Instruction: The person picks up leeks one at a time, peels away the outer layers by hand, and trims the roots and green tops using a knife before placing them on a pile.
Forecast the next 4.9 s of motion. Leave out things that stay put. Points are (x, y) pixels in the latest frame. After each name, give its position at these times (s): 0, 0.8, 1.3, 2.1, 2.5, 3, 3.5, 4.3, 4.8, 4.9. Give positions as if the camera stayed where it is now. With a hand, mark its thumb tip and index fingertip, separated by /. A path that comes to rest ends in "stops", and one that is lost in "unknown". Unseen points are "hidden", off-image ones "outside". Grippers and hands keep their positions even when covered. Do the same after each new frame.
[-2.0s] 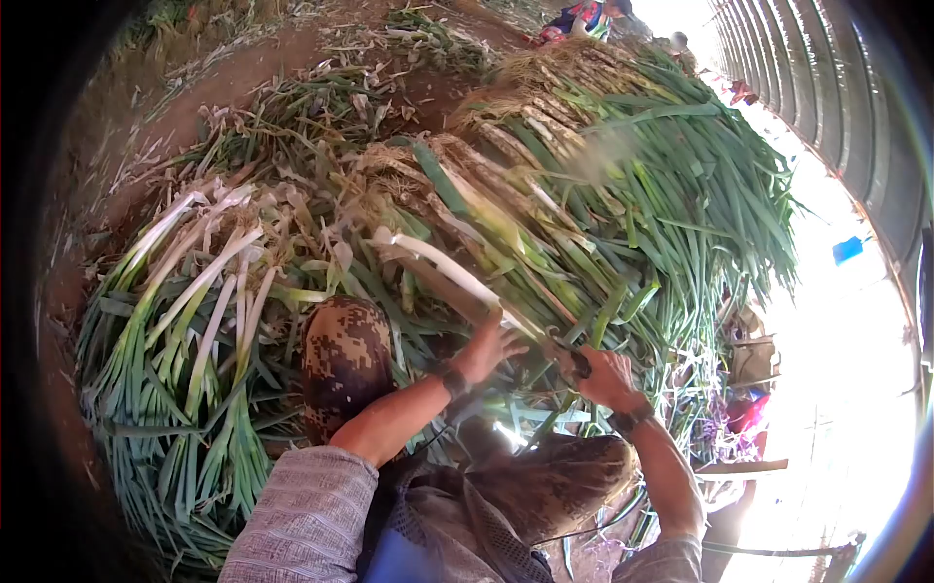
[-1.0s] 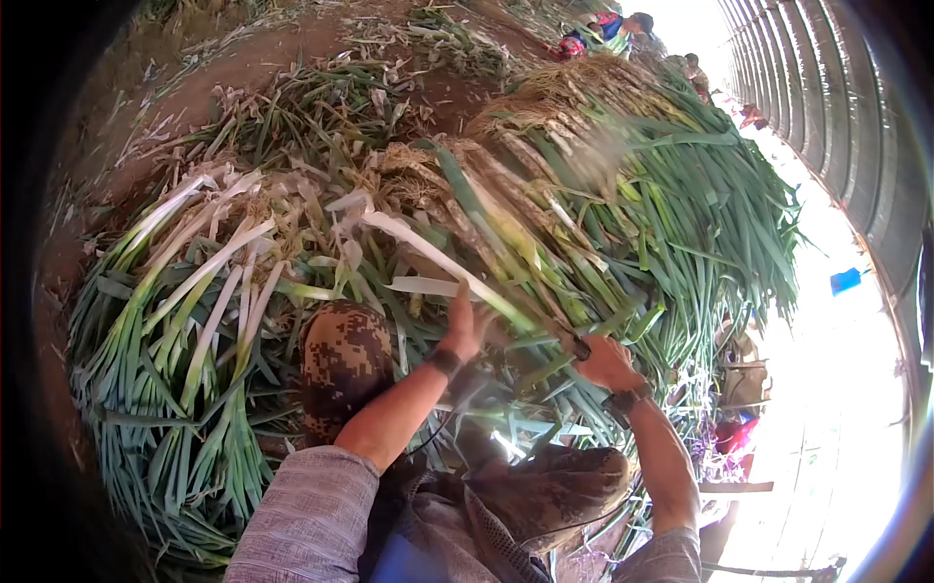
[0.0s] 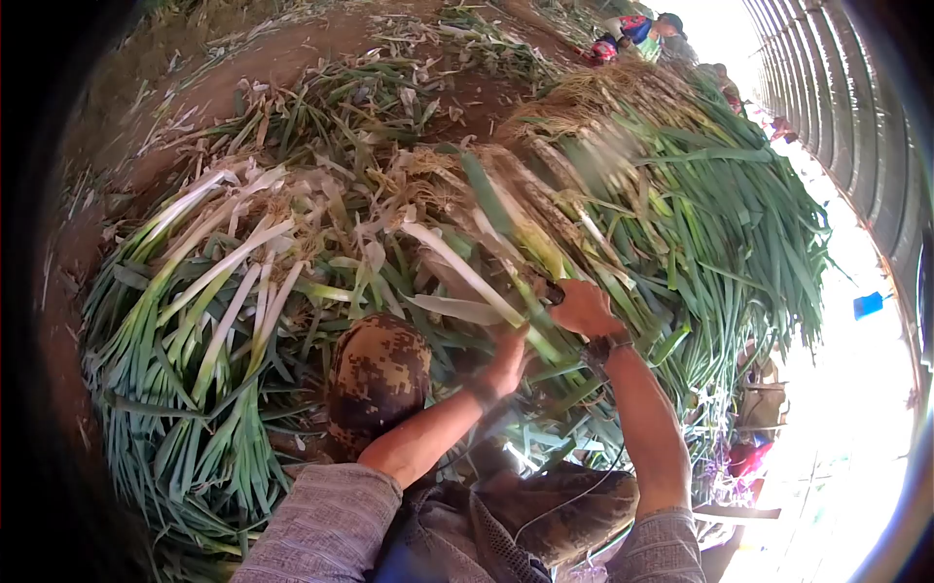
knife with dark handle: (534, 283) (600, 382) (598, 398) (546, 360) (542, 348) (572, 358) (570, 359) (601, 372) (569, 362) (581, 360)
leek with long white stalk: (506, 312) (513, 308) (505, 340) (479, 348) (485, 321) (489, 330) (484, 331) (471, 331) (485, 368) (499, 348)
left hand: (527, 316)/(531, 314) (528, 301)/(524, 296) (521, 334)/(518, 329) (508, 348)/(501, 347) (500, 307)/(494, 305) (501, 305)/(502, 303) (502, 315)/(503, 310) (485, 311)/(481, 300) (512, 366)/(512, 363) (519, 332)/(519, 338)
right hand: (554, 305)/(559, 295) (615, 398)/(619, 394) (609, 414)/(615, 405) (561, 373)/(563, 359) (558, 367)/(558, 351) (577, 369)/(585, 358) (591, 369)/(593, 352) (605, 392)/(615, 382) (576, 385)/(581, 371) (586, 385)/(588, 370)

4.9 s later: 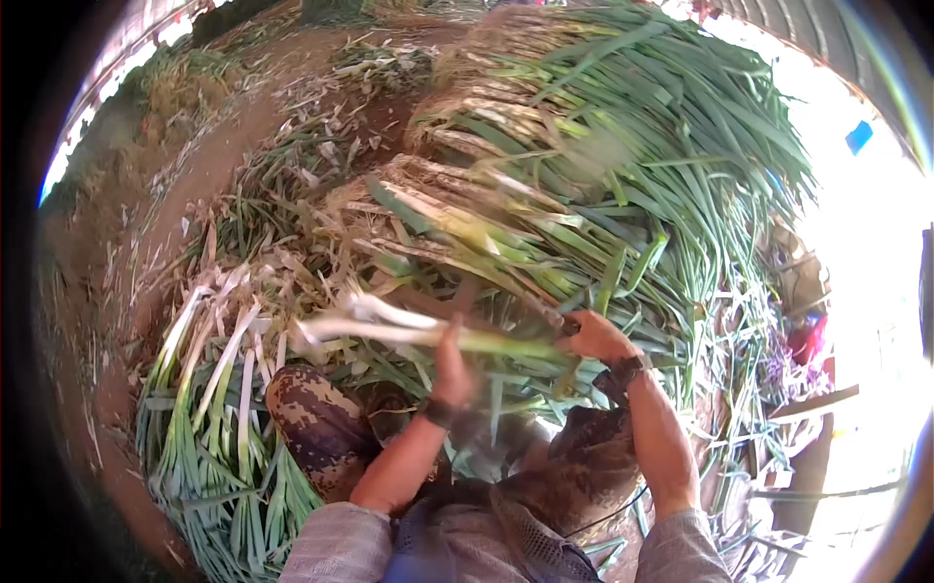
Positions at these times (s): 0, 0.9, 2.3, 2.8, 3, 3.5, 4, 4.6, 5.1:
knife with dark handle: (549, 316) (544, 325) (512, 308) (516, 325) (512, 320) (512, 322) (532, 325) (553, 327) (570, 332)
thin small leek: hidden hidden (424, 265) (441, 284) (440, 285) (127, 177) hidden hidden hidden
leek with broad green leaves: hidden hidden (478, 265) (478, 265) (478, 265) (478, 265) (478, 265) (466, 258) (462, 281)
right hand: (561, 340)/(563, 324) (568, 343)/(568, 329) (526, 326)/(531, 304) (536, 331)/(535, 309) (529, 331)/(527, 307) (549, 345)/(544, 327) (544, 335)/(545, 312) (568, 348)/(576, 332) (579, 354)/(580, 331)

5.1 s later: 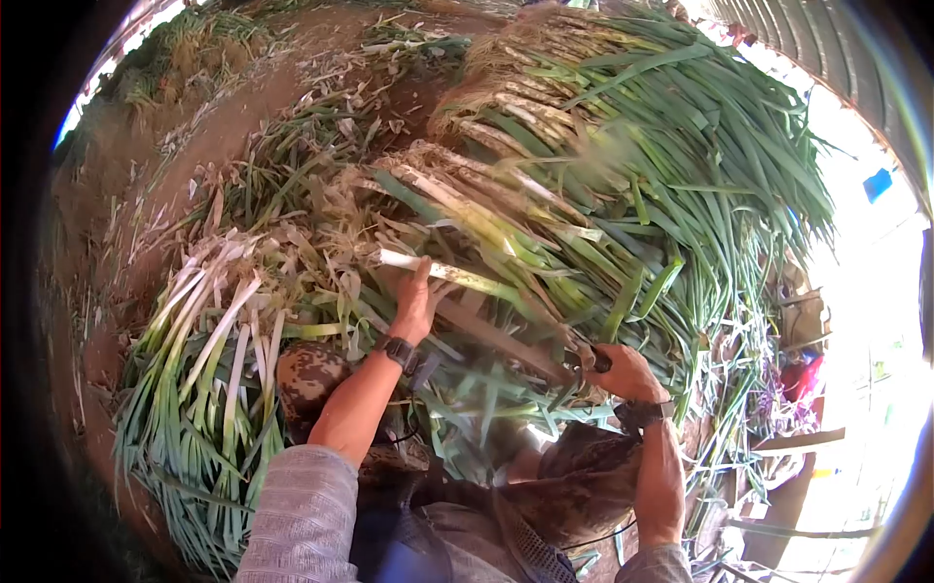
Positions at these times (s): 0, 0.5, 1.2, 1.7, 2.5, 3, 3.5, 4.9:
knife with dark handle: (578, 347) (573, 335) (540, 367) (509, 379) (479, 323) (511, 317) (516, 328) (515, 291)
leek with broad green leaves: (474, 281) (414, 282) (410, 296) (430, 294) (427, 290) (448, 279) (428, 279) (452, 295)
left hand: (428, 250)/(433, 250) (402, 260)/(401, 260) (377, 225)/(397, 236) (420, 252)/(424, 254) (422, 249)/(421, 249) (446, 238)/(431, 236) (425, 229)/(408, 220) (429, 228)/(472, 260)
right hand: (585, 370)/(588, 347) (586, 364)/(588, 346) (560, 384)/(567, 365) (535, 395)/(538, 383) (498, 341)/(505, 330) (522, 338)/(537, 326) (530, 343)/(540, 339) (526, 312)/(536, 286)

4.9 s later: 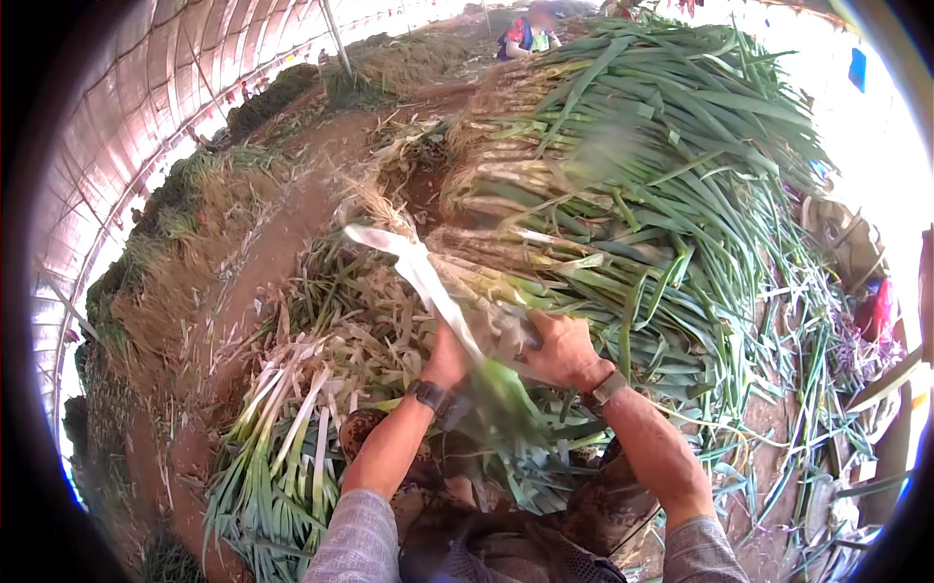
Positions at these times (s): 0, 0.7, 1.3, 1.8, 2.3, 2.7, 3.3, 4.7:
knife with dark handle: (511, 326) (517, 323) (515, 315) (516, 322) (529, 363) (531, 356) (604, 354) (613, 297)
leek with broad green leaves: (470, 344) (473, 333) (474, 335) (470, 349) (447, 322) (453, 345) (188, 320) hidden
left hand: (436, 296)/(479, 312) (444, 301)/(457, 299) (452, 305)/(469, 306) (441, 306)/(465, 306) (453, 302)/(453, 314) (454, 308)/(462, 324) (166, 209)/(182, 218) (479, 285)/(484, 287)
right hand: (523, 341)/(530, 317) (525, 341)/(532, 316) (523, 333)/(531, 312) (528, 344)/(535, 323) (547, 374)/(552, 358) (552, 370)/(556, 351) (618, 370)/(627, 354) (621, 315)/(626, 305)

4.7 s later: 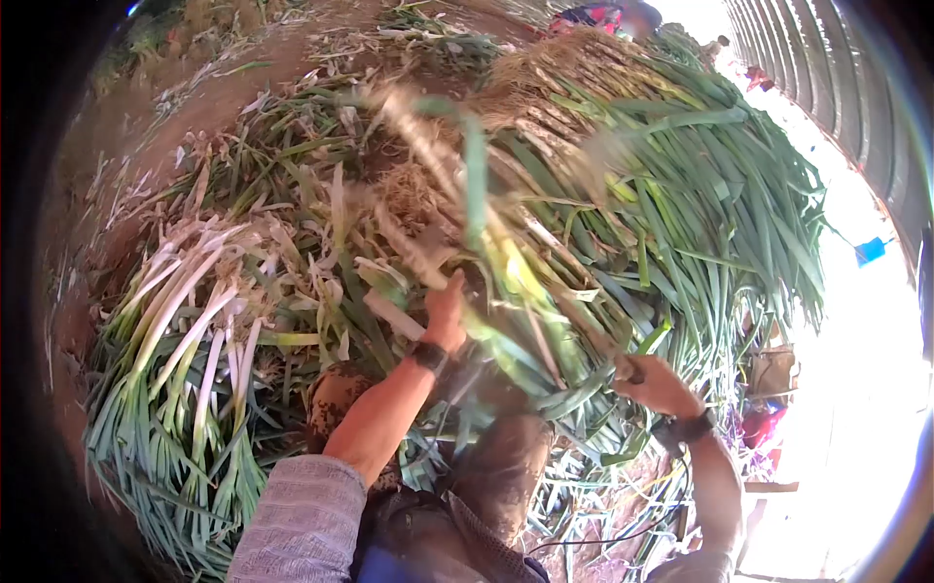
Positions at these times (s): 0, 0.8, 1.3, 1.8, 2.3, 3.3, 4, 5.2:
knife with dark handle: (613, 359) (559, 430) (525, 381) (459, 315) (424, 294) (539, 392) (417, 295) (458, 334)
leek with dirty outer skin: (464, 309) (450, 325) (453, 313) (453, 309) (456, 313) (418, 331) (408, 333) (399, 320)
left hand: (469, 267)/(469, 267) (423, 291)/(423, 296) (419, 307)/(439, 301) (443, 309)/(446, 305) (440, 303)/(449, 302) (382, 297)/(402, 315) (364, 310)/(409, 345) (394, 315)/(405, 318)
right hand: (615, 383)/(619, 370) (567, 443)/(580, 434) (537, 389)/(548, 381) (473, 328)/(482, 318) (443, 308)/(454, 296) (542, 407)/(559, 394) (448, 309)/(461, 291) (499, 358)/(499, 331)

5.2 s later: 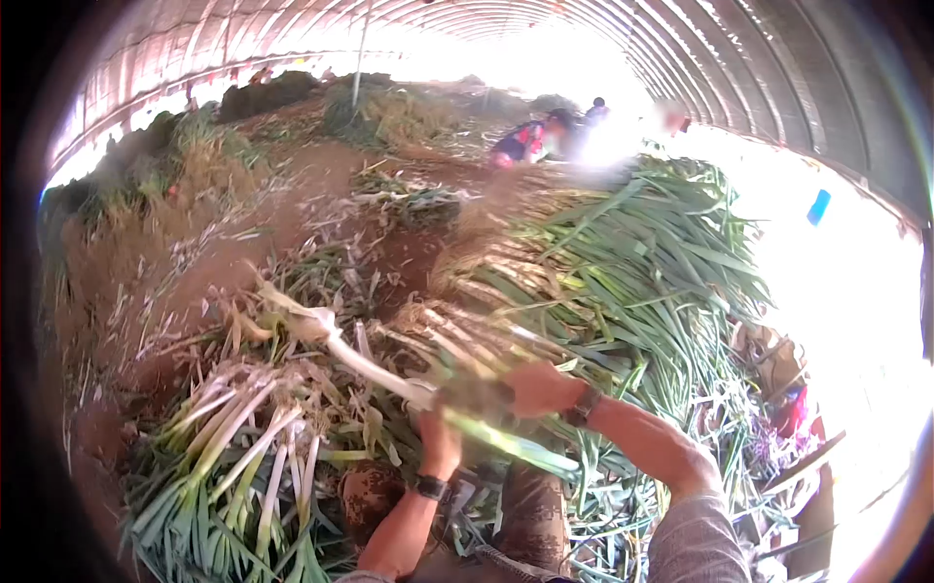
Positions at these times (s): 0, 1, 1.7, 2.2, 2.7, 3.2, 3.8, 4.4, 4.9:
knife with dark handle: (482, 394) (560, 419) (511, 363) (479, 351) (495, 347) (561, 411) (578, 438) (582, 414) (562, 410)
leek with dirty outer skin: (438, 408) (157, 363) (216, 436) (216, 436) (216, 436) (216, 436) (216, 436) (216, 436) hidden
thick leek with green top: hidden (488, 374) (487, 374) (488, 376) (488, 379) (467, 381) (484, 391) (413, 340) (95, 338)
left hand: (438, 390)/(445, 394) (166, 350)/(162, 349) (493, 373)/(493, 372) (487, 364)/(482, 373) (488, 371)/(487, 374) (463, 363)/(463, 368) (479, 375)/(471, 378) (391, 314)/(396, 313) (103, 248)/(94, 231)
right hand: (511, 399)/(507, 387) (574, 427)/(580, 421) (526, 372)/(529, 365) (491, 352)/(498, 347) (507, 357)/(510, 350) (572, 422)/(578, 412) (590, 446)/(593, 435) (595, 428)/(597, 416) (574, 420)/(579, 411)

